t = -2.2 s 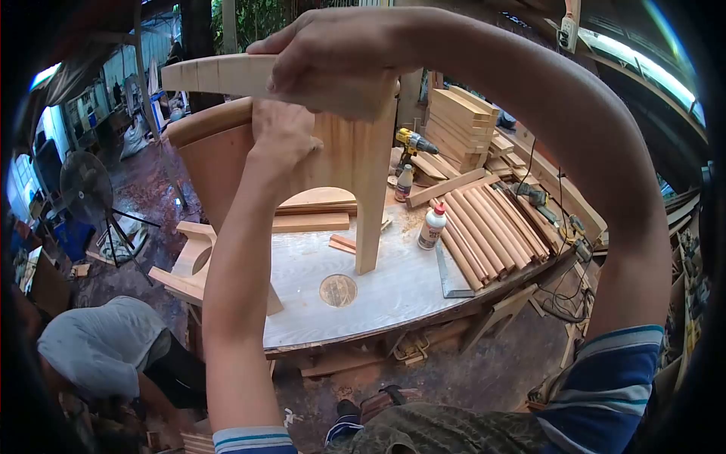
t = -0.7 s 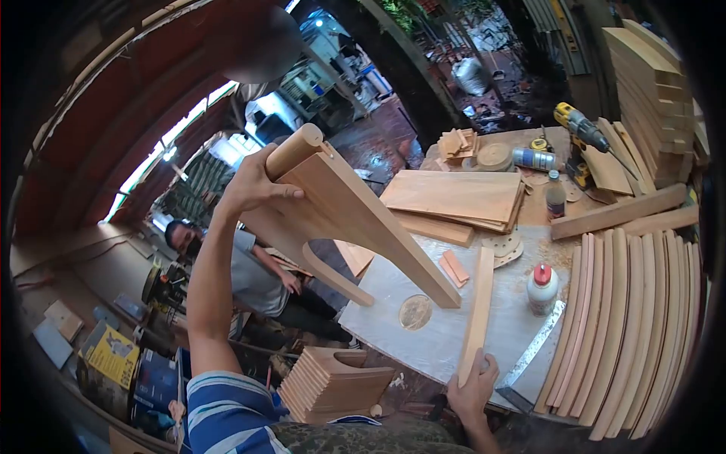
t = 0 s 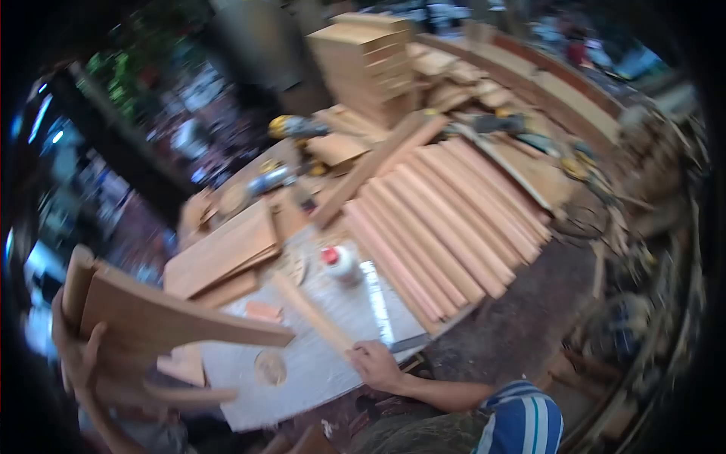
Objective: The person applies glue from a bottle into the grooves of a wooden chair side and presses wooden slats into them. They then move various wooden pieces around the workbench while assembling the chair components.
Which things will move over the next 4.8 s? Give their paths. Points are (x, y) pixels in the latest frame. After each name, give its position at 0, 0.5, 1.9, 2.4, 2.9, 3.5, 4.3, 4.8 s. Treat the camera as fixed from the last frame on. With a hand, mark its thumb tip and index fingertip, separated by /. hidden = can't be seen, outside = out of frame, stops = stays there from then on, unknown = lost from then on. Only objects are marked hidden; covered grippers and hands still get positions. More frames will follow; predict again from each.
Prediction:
arched wooden chair side with rounded top rail: (142, 329) (127, 330) (104, 365) (103, 376) (104, 379) (107, 375) (108, 385) (111, 393)
long flat wooden block: (314, 314) (308, 311) (331, 329) stops
left hand: (97, 327)/(63, 287) (67, 342)/(57, 340) (69, 343)/(66, 355) (74, 350)/(67, 353) (92, 359)/(63, 347) (85, 358)/(62, 356) (95, 371)/(59, 352) (91, 370)/(62, 360)
right hand: (354, 362)/(350, 353) (298, 378)/(303, 375) (34, 245)/(40, 250) (43, 250)/(45, 261) unknown

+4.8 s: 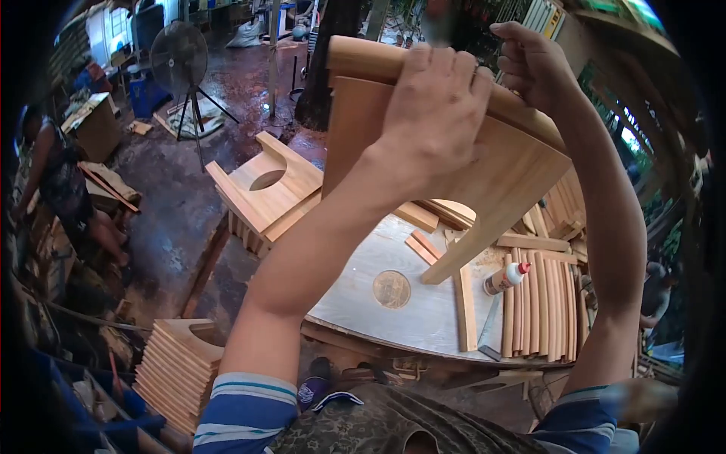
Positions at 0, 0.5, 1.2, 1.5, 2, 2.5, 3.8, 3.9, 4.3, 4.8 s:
arched wooden chair side with rounded top rail: (454, 170) (432, 154) (406, 136) (450, 151) (514, 180) (540, 190) (566, 218) (545, 206) (558, 209) (561, 207)

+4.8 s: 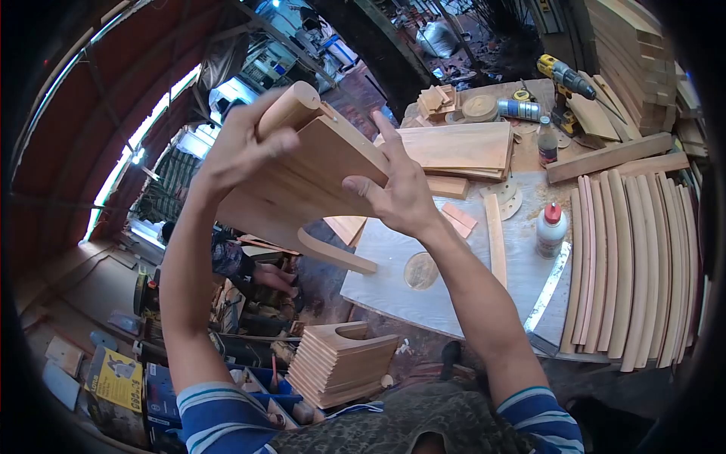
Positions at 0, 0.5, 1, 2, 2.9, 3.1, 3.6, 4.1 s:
arched wooden chair side with rounded top rail: (304, 176) (304, 179) (297, 185) (336, 186) (299, 189) (309, 186) (288, 191) (277, 189)
left hand: (293, 128)/(298, 91) (309, 160)/(300, 112) (306, 169)/(300, 118) (304, 152)/(279, 85) (303, 153)/(276, 109) (304, 152)/(277, 111) (296, 150)/(266, 118) (298, 145)/(274, 107)
right hand: (346, 182)/(381, 118) (344, 159)/(341, 108) (353, 167)/(338, 120) (539, 383)/(560, 380) (527, 370)/(552, 359) (525, 372)/(550, 361) (502, 372)/(527, 357) (493, 395)/(511, 381)

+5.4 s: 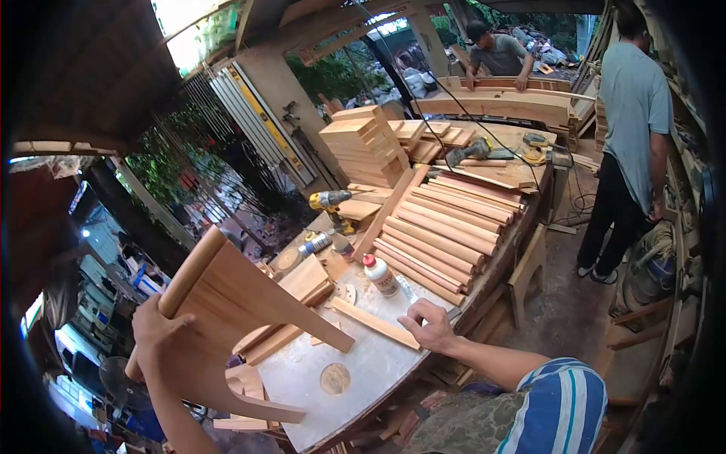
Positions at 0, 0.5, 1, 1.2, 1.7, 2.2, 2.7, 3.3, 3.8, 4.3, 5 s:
arched wooden chair side with rounded top rail: (221, 312) (213, 323) (212, 326) (212, 319) (208, 336) (213, 323) (199, 318) (231, 354) (246, 382) (626, 351) outside
left hand: (191, 320)/(167, 302) (189, 314)/(165, 302) (189, 316)/(163, 294) (190, 315)/(165, 297) (191, 307)/(164, 302) (186, 301)/(162, 299) (232, 346)/(200, 339) (229, 379)/(232, 355) (198, 379)/(203, 350) unknown
right hand: (401, 320)/(412, 320) (369, 321)/(367, 305) (344, 321)/(343, 301) (323, 313)/(319, 297) (136, 262)/(138, 253) (151, 281)/(153, 270) (144, 290)/(157, 278) (198, 384)/(196, 363) outside/(227, 438) unknown

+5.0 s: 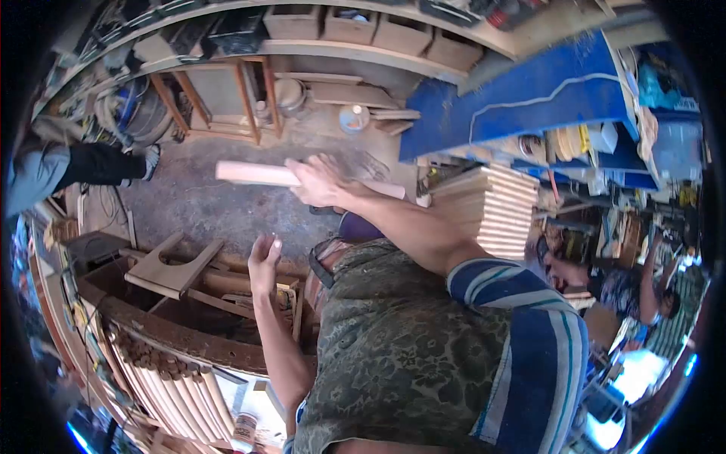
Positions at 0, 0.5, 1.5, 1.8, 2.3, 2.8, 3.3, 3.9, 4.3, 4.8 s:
arched wooden chair side with rounded top rail: (301, 178) (390, 178) (409, 146) (385, 150) (385, 150) (385, 150) (385, 150) (385, 150) (395, 146) (391, 157)
left hand: (278, 241)/(264, 234) (279, 264)/(267, 259) (322, 298)/(310, 300) (321, 303)/(308, 305) (305, 343)/(295, 344) (293, 395)/(287, 395) (247, 370)/(237, 369) (232, 296)/(221, 292) (244, 294)/(234, 293) (243, 320)/(238, 318)
right hand: (300, 185)/(292, 169) (401, 192)/(407, 180) (425, 157)/(433, 141) (428, 185)/(431, 171) (308, 166)/(309, 156) (235, 258)/(230, 248) (340, 167)/(343, 149) (391, 166)/(400, 154) (394, 170)/(404, 160) (393, 172)/(406, 165)

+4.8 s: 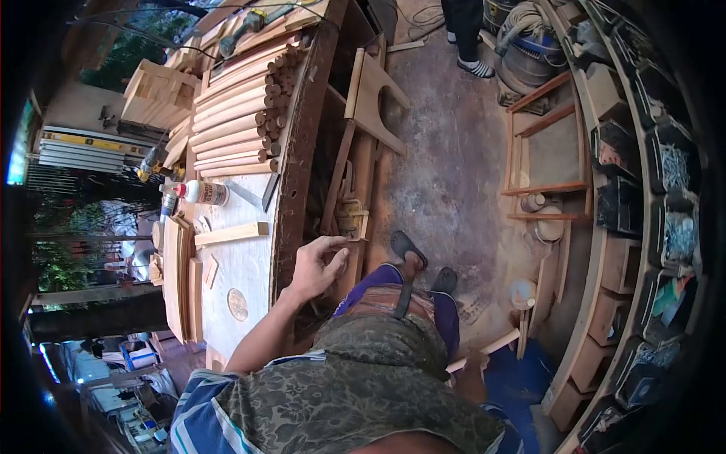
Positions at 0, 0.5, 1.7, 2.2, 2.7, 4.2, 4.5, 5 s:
arched wooden chair side with rounded top rail: (485, 346) (470, 225) (365, 83) (357, 85) (357, 85) (357, 85) (357, 85) hidden
long flat wooden block: (231, 234) (231, 234) (231, 234) (231, 234) (231, 234) (206, 237) (212, 242) (206, 262)
left hand: (345, 252)/(345, 242) (278, 194)/(279, 186) (272, 198)/(271, 205) (262, 191)/(261, 197) (227, 240)/(224, 241) (229, 306)/(220, 309) (229, 352)/(222, 355) (320, 412)/(328, 418)
right hand: (471, 347)/(476, 356) (469, 242)/(487, 242) (363, 76)/(375, 75) (376, 101)/(388, 98) (434, 114)/(440, 116) (238, 233)/(228, 231) (241, 234)/(232, 227) (235, 276)/(221, 270)

